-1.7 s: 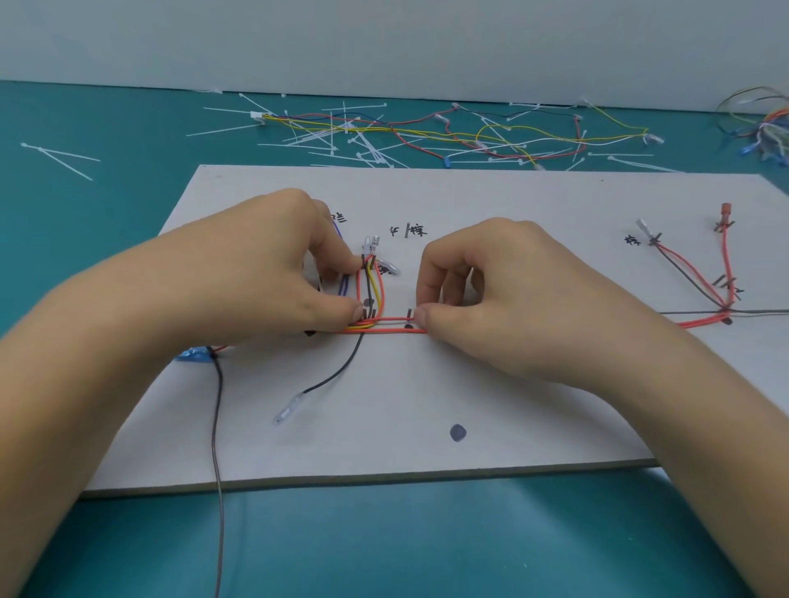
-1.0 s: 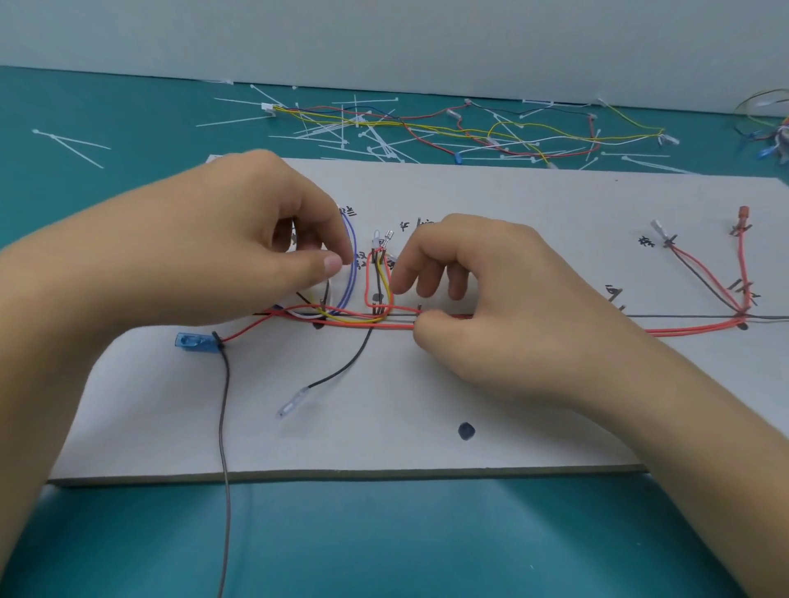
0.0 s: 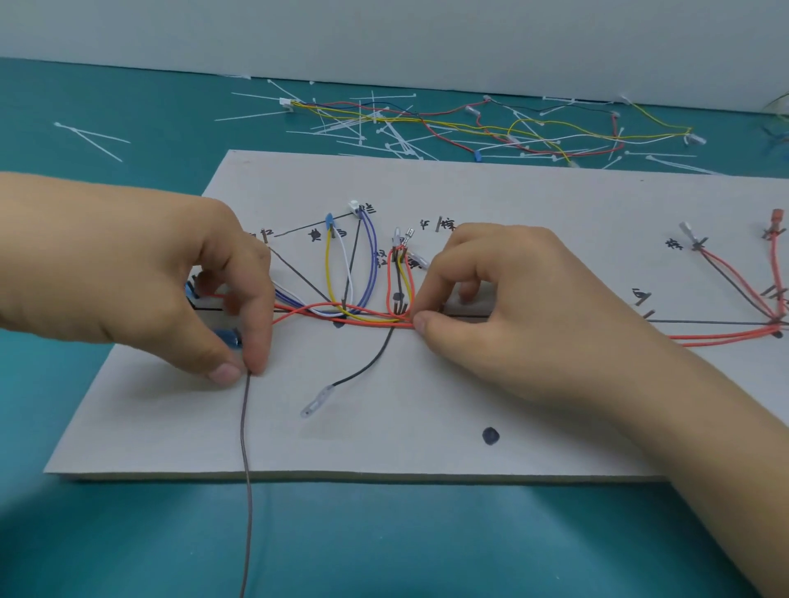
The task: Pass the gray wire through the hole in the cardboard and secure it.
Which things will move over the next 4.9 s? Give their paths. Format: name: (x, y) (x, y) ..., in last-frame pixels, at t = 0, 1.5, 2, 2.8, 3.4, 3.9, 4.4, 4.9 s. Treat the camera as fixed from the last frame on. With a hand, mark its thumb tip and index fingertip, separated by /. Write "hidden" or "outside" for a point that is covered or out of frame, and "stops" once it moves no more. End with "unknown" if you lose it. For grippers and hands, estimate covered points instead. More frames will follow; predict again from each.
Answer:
gray-brown wire with clear terminal: (249, 503) (329, 490) (377, 437) (459, 346) (458, 333) (463, 320) (421, 301) (443, 322)
left hand: (247, 396)/(263, 334) (257, 475)/(268, 439) unknown
right hand: (421, 317)/(422, 326) (429, 296)/(417, 298) (438, 280)/(427, 284) (442, 342)/(441, 317) (496, 324)/(506, 316) (514, 307)/(524, 316) (468, 295)/(470, 301) (499, 323)/(502, 328)

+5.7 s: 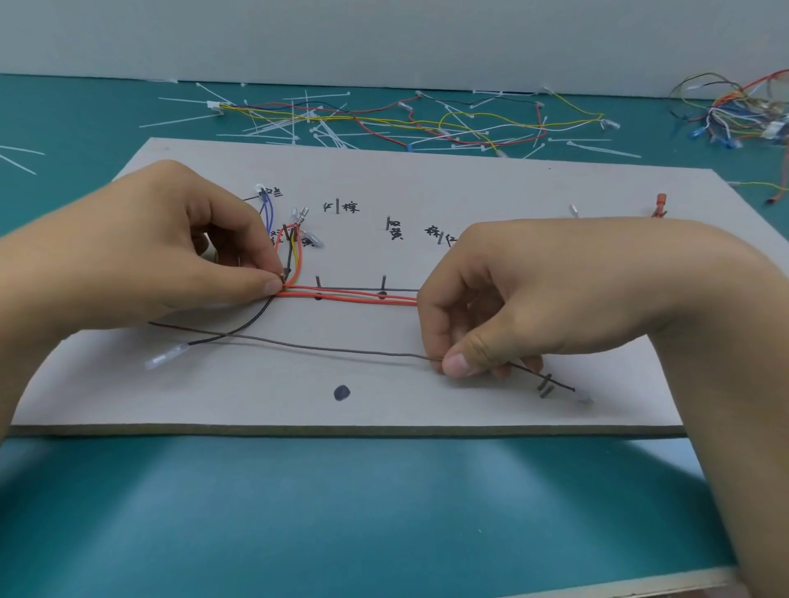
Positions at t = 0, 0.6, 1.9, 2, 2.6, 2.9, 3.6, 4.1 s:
gray-brown wire with clear terminal: (357, 353) (353, 335) (397, 344) stops
left hand: (272, 285)/(280, 255) (273, 284)/(281, 260) (319, 287)/(312, 294) (333, 291)/(329, 295) (308, 296)/(314, 270) (309, 299)/(318, 294) (314, 289)/(317, 294) (321, 284)/(335, 294)
right hand: (444, 364)/(448, 363) (420, 357)/(405, 333) (431, 281)/(454, 282) (441, 287)/(460, 288) (387, 298)/(393, 296) (389, 300)/(398, 290) (383, 298)/(343, 303) (384, 299)/(345, 307)

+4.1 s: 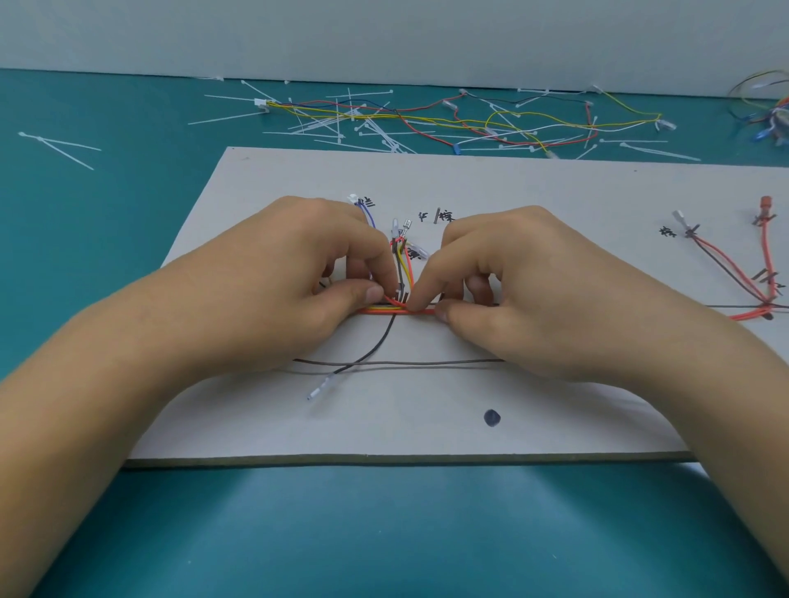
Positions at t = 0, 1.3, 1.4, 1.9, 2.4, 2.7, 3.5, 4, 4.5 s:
left hand: (382, 288)/(397, 299) (401, 290)/(398, 287) (409, 291)/(397, 288) (402, 288)/(399, 274) (395, 270)/(405, 261) (353, 225)/(363, 229) (223, 181)/(222, 198) (204, 203)/(213, 207) (231, 210)/(215, 221)
right hand: (445, 306)/(406, 313) (419, 290)/(401, 222) (412, 287)/(398, 207) (408, 295)/(384, 211) (434, 270)/(407, 200) (441, 267)/(414, 211) (440, 292)/(454, 307) (447, 294)/(464, 299) (475, 301)/(485, 315)

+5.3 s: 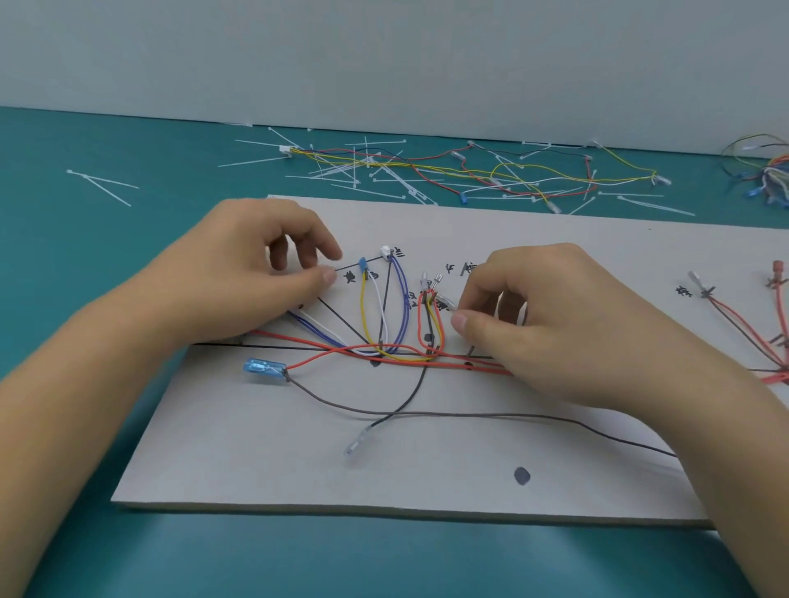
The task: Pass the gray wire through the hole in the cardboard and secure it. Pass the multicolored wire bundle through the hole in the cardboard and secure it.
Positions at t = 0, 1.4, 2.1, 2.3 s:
multicolored wire bundle with white connector: (464, 173) (464, 173) (455, 161) (460, 145)
left hand: (331, 273)/(334, 264) (291, 173)/(293, 142) (307, 86)/(307, 82) (295, 100)/(317, 73)
right hand: (460, 311)/(472, 333) (454, 322)/(461, 338) (458, 326)/(465, 341) (458, 328)/(469, 341)

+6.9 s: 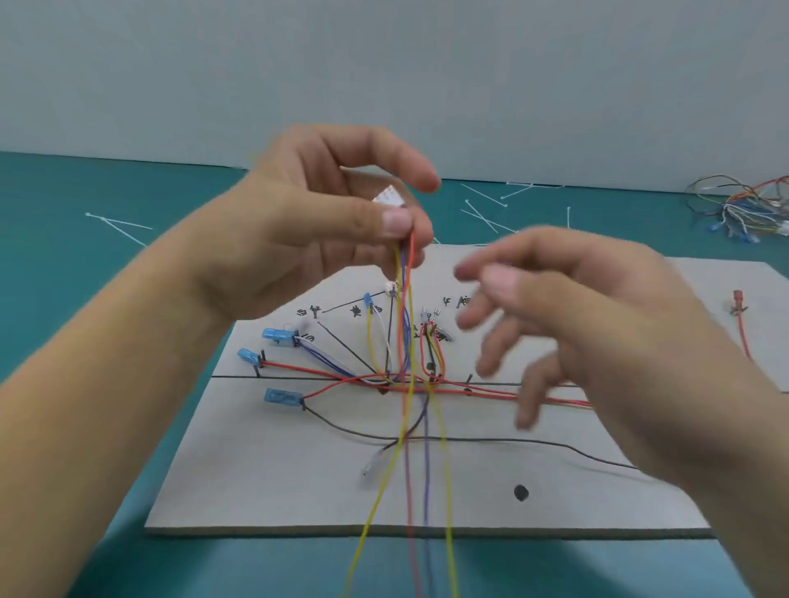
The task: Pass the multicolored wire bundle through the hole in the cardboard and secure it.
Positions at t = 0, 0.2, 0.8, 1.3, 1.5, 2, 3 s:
multicolored wire bundle with white connector: hidden (424, 479) (409, 502) (431, 501) (395, 461) (447, 446) (439, 519)

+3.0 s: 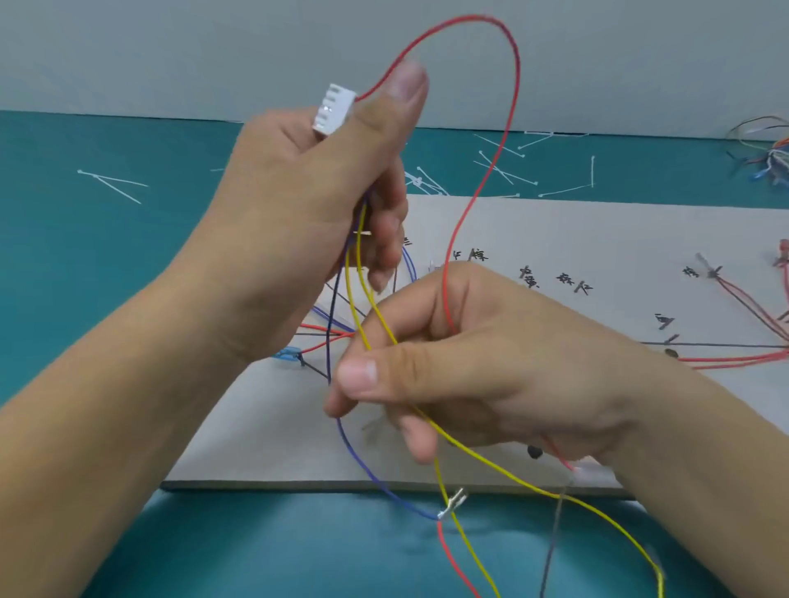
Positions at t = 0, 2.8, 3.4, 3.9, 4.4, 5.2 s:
multicolored wire bundle with white connector: (444, 475) (426, 547) (347, 515) (288, 510) (359, 511) (380, 509)
left hand: (406, 83)/(389, 205) (465, 307)/(455, 293) (318, 259)/(315, 244) (280, 244)/(282, 239) (358, 261)/(364, 263) (349, 278)/(368, 265)
right hand: (353, 371)/(346, 404) (593, 98)/(589, 157) (502, 171)/(488, 157) (443, 247)/(435, 274) (387, 363)/(382, 356) (398, 343)/(405, 348)

